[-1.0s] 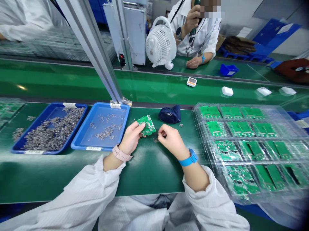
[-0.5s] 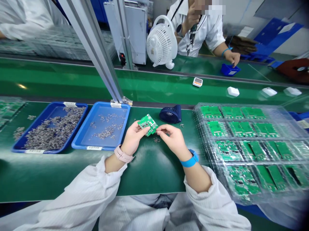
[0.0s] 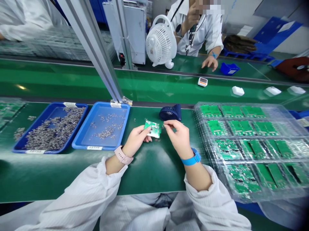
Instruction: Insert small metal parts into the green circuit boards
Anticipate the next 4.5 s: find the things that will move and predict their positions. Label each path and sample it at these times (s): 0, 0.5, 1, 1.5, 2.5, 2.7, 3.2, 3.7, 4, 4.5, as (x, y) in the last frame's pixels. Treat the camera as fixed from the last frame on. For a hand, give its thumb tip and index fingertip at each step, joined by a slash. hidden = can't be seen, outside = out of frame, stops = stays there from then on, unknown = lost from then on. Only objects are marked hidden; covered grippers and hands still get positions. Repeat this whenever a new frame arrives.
green circuit board: (153, 129) (149, 127) (147, 128) (145, 128) (142, 124) (142, 124) (143, 123) (144, 124) (148, 130) (147, 131)
small metal part: (163, 125) (156, 131) (154, 129) hidden hidden hidden hidden hidden hidden hidden
small metal clips: hidden hidden hidden hidden hidden (166, 131) (166, 129) (165, 132) (166, 129) (158, 131)
left hand: (151, 127)/(150, 134) (148, 125)/(148, 133) (150, 126)/(149, 134) (148, 125)/(147, 133) (142, 122)/(142, 128) (142, 122)/(142, 128) (142, 122)/(142, 128) (143, 122)/(143, 130) (150, 128)/(145, 138) (157, 135)/(157, 132)
right hand: (166, 125)/(163, 124) (159, 133)/(155, 130) (159, 133)/(151, 127) (157, 132)/(151, 127) (173, 128)/(171, 130) (170, 130)/(169, 132) (170, 131)/(168, 132) (167, 131)/(167, 132) (168, 127)/(168, 128) (159, 129)/(160, 131)

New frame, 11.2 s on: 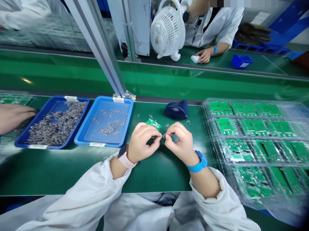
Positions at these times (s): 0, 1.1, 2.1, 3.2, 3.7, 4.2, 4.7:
left hand: (159, 136)/(160, 137) (163, 136)/(164, 143) (162, 135)/(158, 144) (161, 132)/(159, 140) (159, 131)/(159, 138) stops
right hand: (168, 135)/(169, 139) (167, 134)/(167, 139) (165, 138)/(164, 141) (166, 138)/(164, 141) (169, 133)/(164, 130) (163, 135)/(159, 133) (161, 135)/(162, 133)

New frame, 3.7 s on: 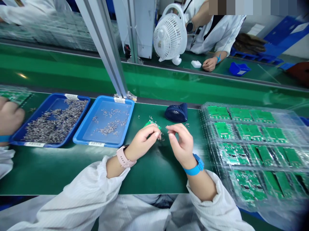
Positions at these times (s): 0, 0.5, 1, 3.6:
small metal clips: (160, 133) (160, 134) (161, 135) (163, 143)
left hand: (160, 132)/(159, 140) (158, 132)/(159, 139) (159, 134)/(160, 139) (166, 145)/(163, 148)
right hand: (169, 135)/(165, 132) (163, 137)/(159, 135) (161, 136)/(162, 134) (165, 143)/(163, 136)

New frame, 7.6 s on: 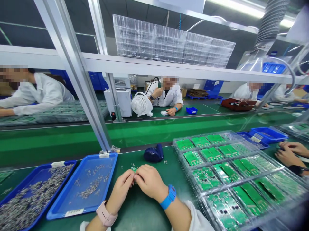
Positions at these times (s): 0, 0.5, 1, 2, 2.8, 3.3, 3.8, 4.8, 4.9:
left hand: (137, 172)/(135, 181) (137, 175)/(136, 181) (138, 177)/(139, 180) (136, 173)/(134, 181) (133, 175)/(135, 181) (132, 174)/(134, 177) (131, 173)/(130, 176) (136, 170)/(138, 168) (135, 171)/(137, 170)
right hand: (136, 176)/(138, 179) (139, 176)/(140, 178) (139, 176)/(142, 179) (136, 174)/(139, 180) (137, 173)/(139, 181) (138, 171)/(139, 180) (149, 163)/(149, 168) (138, 168)/(138, 175) (136, 170)/(138, 178)

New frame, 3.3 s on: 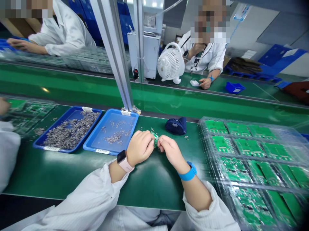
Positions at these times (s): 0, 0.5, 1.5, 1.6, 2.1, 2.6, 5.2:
left hand: (153, 140)/(154, 142) (151, 138)/(150, 139) (158, 137)/(159, 135) (157, 138)/(158, 138) (157, 138)/(156, 139) (160, 137)/(161, 133) outside
right hand: (160, 139)/(159, 147) (173, 136)/(173, 140) (162, 137)/(160, 143) (160, 138)/(159, 145) (162, 143)/(159, 148) (168, 139)/(164, 131) (193, 125)/(191, 124)

